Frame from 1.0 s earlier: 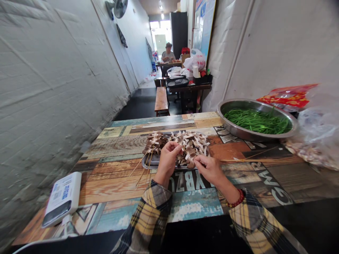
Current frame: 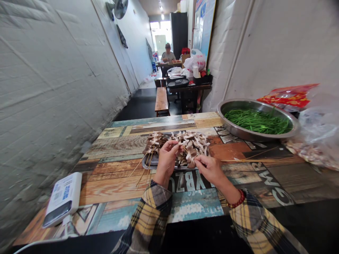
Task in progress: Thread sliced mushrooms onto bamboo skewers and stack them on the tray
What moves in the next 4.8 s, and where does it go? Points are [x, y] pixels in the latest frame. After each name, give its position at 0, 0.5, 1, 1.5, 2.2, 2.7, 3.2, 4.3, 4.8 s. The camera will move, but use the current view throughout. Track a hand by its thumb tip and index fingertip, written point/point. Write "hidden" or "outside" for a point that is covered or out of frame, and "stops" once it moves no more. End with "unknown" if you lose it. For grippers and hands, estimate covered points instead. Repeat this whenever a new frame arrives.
bamboo skewer with mushroom slices: [192, 161] [192, 160] [193, 161] [192, 160] [192, 162] [199, 154] [198, 155] [191, 162] [191, 162]
mushroom slice: [180, 145] [181, 145] [184, 149] [187, 150] [190, 156] hidden hidden hidden hidden
left hand: [180, 145]/[177, 143] [183, 146]/[181, 145] [186, 151]/[185, 150] [188, 148]/[188, 151] [191, 151]/[188, 158] [176, 147]/[177, 147] [180, 151]/[180, 154] [181, 147]/[177, 142] [181, 146]/[177, 143]
right hand: [196, 160]/[194, 166] [196, 160]/[194, 166] [196, 160]/[195, 166] [196, 160]/[195, 165] [196, 161]/[195, 167] [204, 154]/[202, 159] [202, 155]/[200, 160] [195, 161]/[194, 168] [195, 162]/[195, 168]

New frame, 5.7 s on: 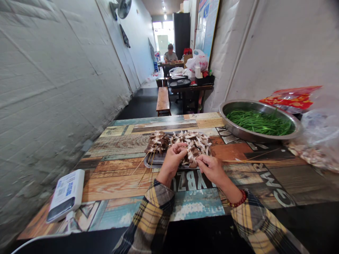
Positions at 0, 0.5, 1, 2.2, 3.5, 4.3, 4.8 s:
bamboo skewer with mushroom slices: [193, 160] [200, 155] [199, 155] [193, 159] [196, 157] [193, 158] [193, 159]
mushroom slice: hidden hidden [181, 141] [183, 144] [189, 146] [188, 148] [190, 151]
left hand: [189, 151]/[187, 145] [176, 145]/[177, 143] [181, 148]/[184, 140] [184, 144]/[182, 144] [187, 146]/[187, 145] [187, 146]/[187, 149] [190, 148]/[189, 153]
right hand: [197, 160]/[197, 167] [204, 155]/[202, 161] [202, 155]/[201, 161] [198, 160]/[197, 166] [199, 157]/[199, 165] [198, 160]/[196, 165] [198, 161]/[197, 166]

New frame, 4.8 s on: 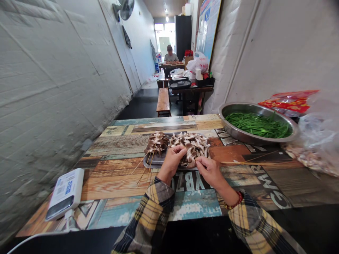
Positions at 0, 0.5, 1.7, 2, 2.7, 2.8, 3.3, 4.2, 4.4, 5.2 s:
bamboo skewer with mushroom slices: [192, 159] [199, 153] [201, 151] [198, 154] [192, 158] [192, 158] [192, 157] [193, 157] [194, 156] [196, 156]
mushroom slice: hidden hidden [184, 146] [182, 144] [181, 144] [181, 144] [182, 145] [187, 146] [186, 146] [191, 148]
left hand: [189, 149]/[187, 154] [179, 144]/[181, 145] [187, 147]/[186, 149] [182, 143]/[181, 142] [181, 143]/[181, 144] [181, 143]/[181, 143] [183, 143]/[182, 142] [186, 145]/[186, 147] [184, 144]/[187, 145] [187, 145]/[189, 147]
right hand: [197, 162]/[195, 167] [204, 155]/[202, 160] [205, 154]/[203, 159] [202, 156]/[200, 161] [197, 160]/[196, 166] [197, 161]/[195, 166] [197, 160]/[196, 166] [197, 159]/[199, 167] [198, 158]/[199, 165] [201, 157]/[200, 164]

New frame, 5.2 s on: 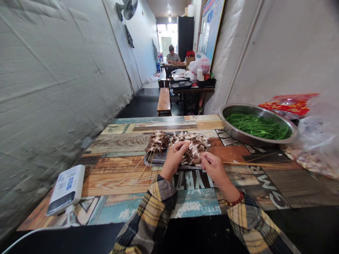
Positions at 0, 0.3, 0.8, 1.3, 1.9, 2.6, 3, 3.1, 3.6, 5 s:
bamboo skewer with mushroom slices: [197, 155] [205, 150] [203, 151] [201, 151] [198, 154] [194, 156] [196, 156] [195, 155] stops
mushroom slice: hidden hidden [190, 154] [186, 146] [185, 145] [183, 142] [183, 145] [182, 144] [184, 144] [188, 146]
left hand: [188, 144]/[190, 146] [184, 147]/[187, 147] [188, 154]/[191, 155] [186, 145]/[185, 144] [185, 144]/[183, 141] [185, 144]/[182, 137] [183, 145]/[179, 141] [181, 143]/[177, 142] [184, 143]/[181, 141] [188, 145]/[187, 147]
right hand: [201, 156]/[201, 163] [208, 152]/[207, 157] [207, 152]/[205, 159] [205, 153]/[203, 160] [202, 156]/[200, 162] [198, 159]/[198, 166] stops

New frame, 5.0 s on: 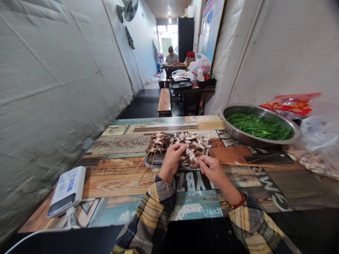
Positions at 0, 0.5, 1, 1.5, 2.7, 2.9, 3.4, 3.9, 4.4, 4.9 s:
bamboo skewer with mushroom slices: [194, 157] [195, 157] [202, 152] [201, 153] [201, 153] [199, 154] [196, 156] [195, 158] stops
mushroom slice: hidden hidden hidden [191, 152] [181, 146] stops
left hand: [188, 146]/[188, 148] [189, 146]/[189, 148] [189, 151]/[190, 152] [191, 159]/[192, 159] [182, 144]/[178, 143] [181, 143]/[177, 141] [183, 145]/[179, 144] [183, 143]/[180, 141] stops
right hand: [198, 161]/[198, 167] [200, 160]/[200, 166] [206, 155]/[204, 160] [205, 155]/[203, 162] [205, 156]/[204, 161] [203, 158]/[202, 163] [200, 160]/[201, 166] [199, 161]/[199, 167] stops

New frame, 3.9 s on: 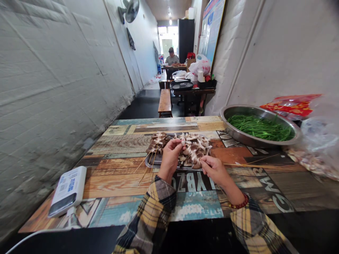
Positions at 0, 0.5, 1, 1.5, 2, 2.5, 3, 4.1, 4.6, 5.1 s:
bamboo skewer with mushroom slices: [195, 158] [194, 158] [195, 158] [194, 158] [195, 157] [189, 159] [191, 164] [193, 164] [189, 157] [191, 159]
left hand: [184, 143]/[181, 142] [185, 144]/[180, 140] [185, 144]/[180, 140] [186, 146]/[182, 139] [188, 146]/[188, 143] [189, 146]/[187, 149] [194, 151]/[192, 154] [195, 150]/[191, 155] [187, 145]/[186, 148] [186, 144]/[188, 148]
right hand: [200, 162]/[200, 168] [198, 163]/[199, 168] [199, 162]/[199, 169] [199, 162]/[200, 169] [199, 161]/[200, 168] [202, 159]/[199, 161] [198, 150]/[194, 149] [219, 141]/[217, 144] [209, 159]/[206, 165] [198, 169]/[196, 173]

